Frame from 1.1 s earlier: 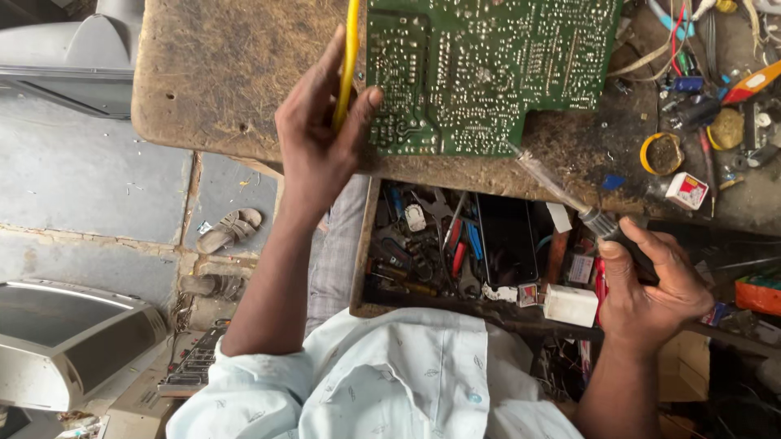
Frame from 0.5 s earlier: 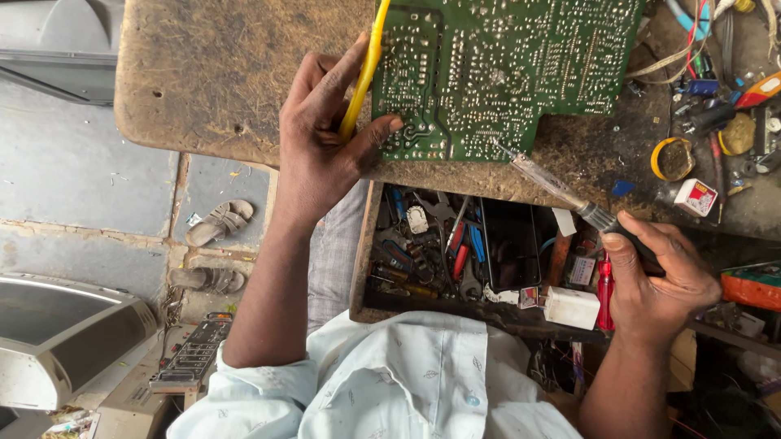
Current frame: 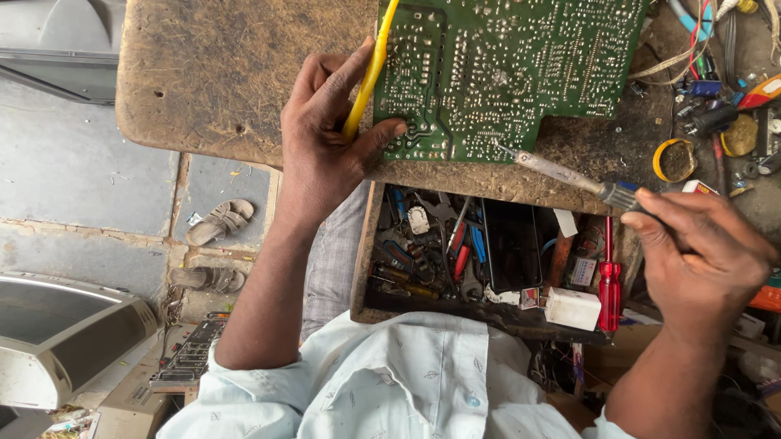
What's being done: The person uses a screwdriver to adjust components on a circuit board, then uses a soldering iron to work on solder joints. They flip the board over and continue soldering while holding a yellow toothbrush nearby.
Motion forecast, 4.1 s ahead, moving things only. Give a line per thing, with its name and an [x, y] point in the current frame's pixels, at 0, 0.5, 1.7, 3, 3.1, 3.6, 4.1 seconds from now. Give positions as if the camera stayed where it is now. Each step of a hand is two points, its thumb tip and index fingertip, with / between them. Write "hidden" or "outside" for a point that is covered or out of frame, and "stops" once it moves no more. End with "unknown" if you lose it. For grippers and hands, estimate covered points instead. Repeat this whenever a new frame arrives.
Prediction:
soldering iron: [605, 191] [607, 181] [755, 206] [582, 214] [583, 211] [585, 209] [598, 200]
yellow toothbrush: [376, 63] [376, 63] [458, 161] [361, 56] stops
left hand: [405, 129]/[375, 45] [401, 121]/[369, 48] [434, 235]/[457, 168] [376, 95]/[347, 34] [378, 95]/[348, 38] [388, 103]/[348, 41] [387, 105]/[350, 40]
right hand: [633, 215]/[653, 199] [632, 191]/[649, 177] [767, 253]/outside [604, 237]/[622, 226] [604, 234]/[621, 223] [602, 234]/[626, 221] [620, 220]/[637, 206]

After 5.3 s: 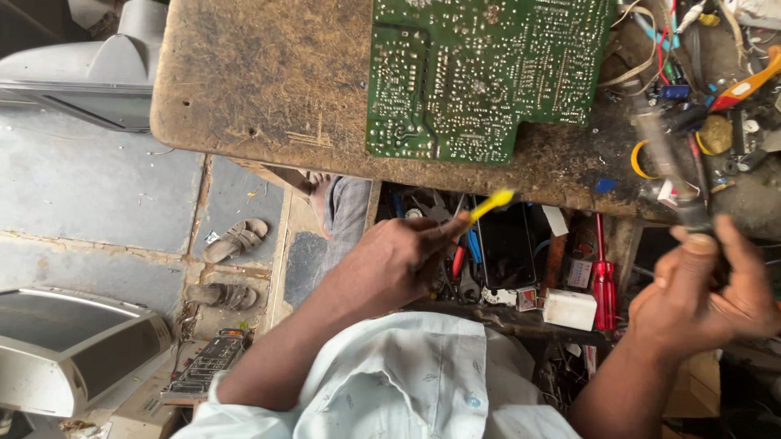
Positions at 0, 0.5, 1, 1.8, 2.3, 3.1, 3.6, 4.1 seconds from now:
soldering iron: [686, 201] [621, 208] [572, 207] [572, 200] [578, 190] [581, 173] [579, 180] [573, 181]
yellow toothbrush: [470, 217] [474, 276] [361, 65] [357, 71] [356, 71] [354, 68] [363, 86] [456, 164]
left hand: [428, 243]/[454, 184] [436, 279]/[442, 274] [375, 109]/[347, 52] [377, 115]/[352, 57] [377, 118]/[350, 57] [376, 116]/[350, 55] [374, 126]/[359, 85] [431, 231]/[441, 169]
right hand: [702, 237]/[713, 226] [646, 228]/[654, 219] [595, 229]/[610, 219] [597, 217]/[618, 202] [608, 211]/[622, 191] [609, 186]/[624, 165] [603, 197]/[618, 175] [595, 196]/[611, 175]

